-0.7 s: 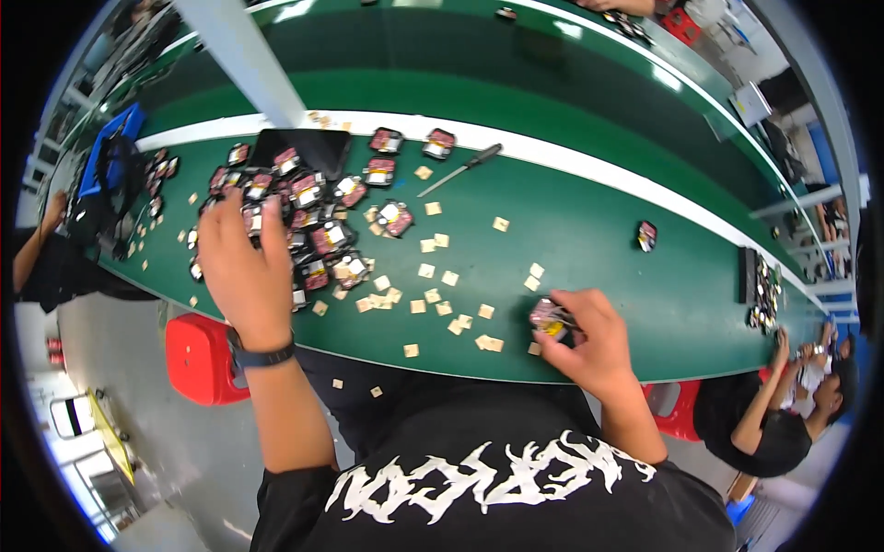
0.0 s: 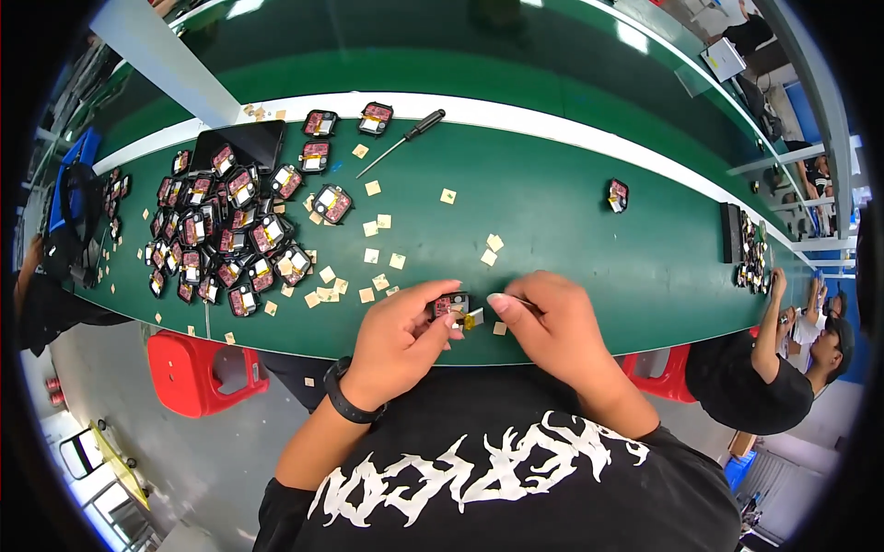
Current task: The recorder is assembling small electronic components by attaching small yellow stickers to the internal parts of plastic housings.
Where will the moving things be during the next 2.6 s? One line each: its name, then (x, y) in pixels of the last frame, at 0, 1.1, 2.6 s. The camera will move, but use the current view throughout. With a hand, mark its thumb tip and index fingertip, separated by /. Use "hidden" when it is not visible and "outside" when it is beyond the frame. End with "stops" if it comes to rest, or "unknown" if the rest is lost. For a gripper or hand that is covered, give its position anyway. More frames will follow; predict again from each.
thin metal tweezers: (529, 305) (481, 316) (496, 309)
right hand: (499, 302)/(516, 301) (481, 327)/(480, 318) (468, 310)/(472, 305)

